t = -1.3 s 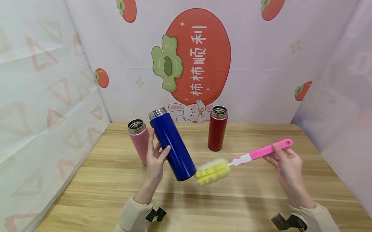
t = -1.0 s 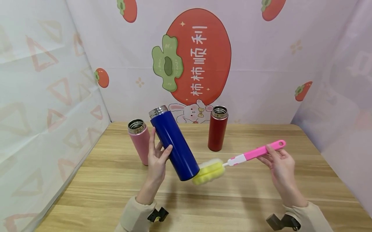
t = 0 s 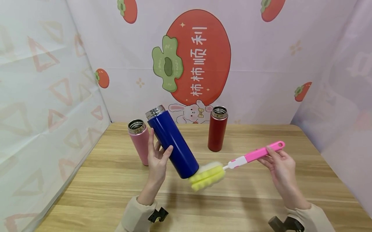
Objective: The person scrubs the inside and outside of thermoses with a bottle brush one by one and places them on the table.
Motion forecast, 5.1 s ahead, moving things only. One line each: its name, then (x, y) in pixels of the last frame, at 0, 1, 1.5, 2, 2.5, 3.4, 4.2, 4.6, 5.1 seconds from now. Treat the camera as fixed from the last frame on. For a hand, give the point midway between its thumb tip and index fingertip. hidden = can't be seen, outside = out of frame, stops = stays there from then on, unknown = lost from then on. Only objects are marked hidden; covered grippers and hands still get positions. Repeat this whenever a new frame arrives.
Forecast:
bottle brush with pink handle and yellow sponge: (238, 162) (231, 161) (233, 163) (251, 154) (263, 155) (272, 161) (270, 161) (268, 162) (271, 161)
left hand: (161, 138) (162, 138) (163, 138) (162, 139) (165, 135) (169, 135) (168, 139) (168, 141) (167, 148)
right hand: (269, 150) (260, 148) (264, 150) (285, 144) (299, 144) (311, 152) (308, 150) (306, 151) (309, 150)

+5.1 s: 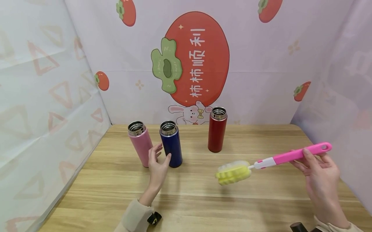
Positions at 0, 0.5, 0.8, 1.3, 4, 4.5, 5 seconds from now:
red thermos: (217, 130) (217, 130) (217, 130) (217, 130) (201, 163) (197, 169) (197, 171)
bottle brush with pink handle and yellow sponge: (270, 161) (278, 161) (284, 161) (287, 160) (283, 154) (283, 139) (275, 123)
left hand: (167, 149) (193, 149) (204, 140) (211, 128) (202, 157) (197, 164) (197, 166)
right hand: (308, 150) (318, 151) (325, 152) (329, 152) (325, 143) (328, 126) (321, 108)

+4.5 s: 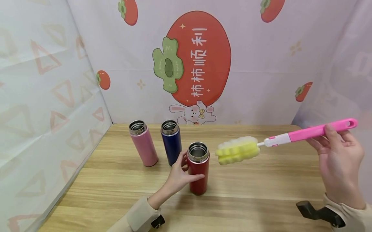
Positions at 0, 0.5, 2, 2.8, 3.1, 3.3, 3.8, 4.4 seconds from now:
bottle brush with pink handle and yellow sponge: (285, 139) (276, 123) (207, 104) (201, 122) (199, 129) (199, 131) (200, 147) (201, 154)
right hand: (331, 126) (323, 108) (208, 69) (198, 95) (195, 104) (196, 108) (195, 124) (198, 135)

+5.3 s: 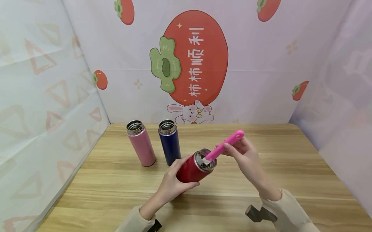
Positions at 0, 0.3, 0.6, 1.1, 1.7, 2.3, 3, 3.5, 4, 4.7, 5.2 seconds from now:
red thermos: (191, 171) (190, 175) (187, 177) (179, 180) (175, 178) (183, 176) (185, 177) (182, 177) (180, 177) stops
bottle brush with pink handle and yellow sponge: (209, 159) (212, 163) (217, 164) (229, 162) (231, 159) (215, 166) (211, 167) (221, 163) (230, 160) (239, 157) (234, 157)
left hand: (196, 170) (197, 176) (196, 178) (190, 179) (186, 178) (194, 178) (195, 178) (192, 177) stops
right hand: (225, 144) (234, 151) (247, 153) (261, 149) (265, 146) (241, 155) (238, 159) (253, 150) (264, 145) (276, 143) (268, 144)

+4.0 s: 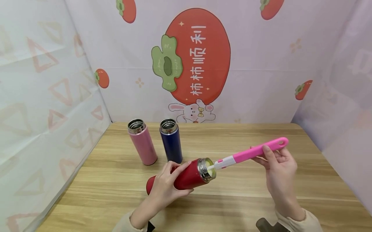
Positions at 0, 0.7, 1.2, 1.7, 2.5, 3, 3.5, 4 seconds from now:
bottle brush with pink handle and yellow sponge: (232, 160) (241, 157) (236, 157) (221, 161) (213, 164) (226, 159) (233, 158) (239, 157)
right hand: (267, 146) (278, 144) (270, 144) (251, 149) (241, 155) (259, 147) (268, 145) (276, 144)

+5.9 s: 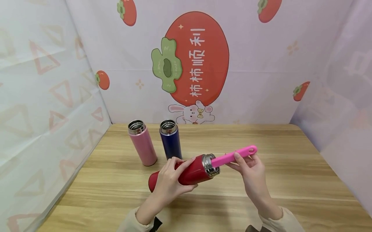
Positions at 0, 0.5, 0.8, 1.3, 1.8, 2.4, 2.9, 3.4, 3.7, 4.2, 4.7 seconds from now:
red thermos: (184, 173) (181, 173) (180, 172) (177, 173) (175, 174) (171, 172) (169, 169) (172, 170) (174, 170) stops
bottle brush with pink handle and yellow sponge: (213, 163) (224, 159) (231, 156) (240, 154) (245, 154) (258, 148) (267, 143) (255, 141) (253, 139) (251, 137) (252, 141)
left hand: (196, 173) (193, 173) (192, 172) (190, 173) (188, 174) (184, 172) (181, 169) (184, 170) (186, 170) stops
right hand: (239, 156) (255, 148) (265, 143) (275, 142) (281, 142) unknown

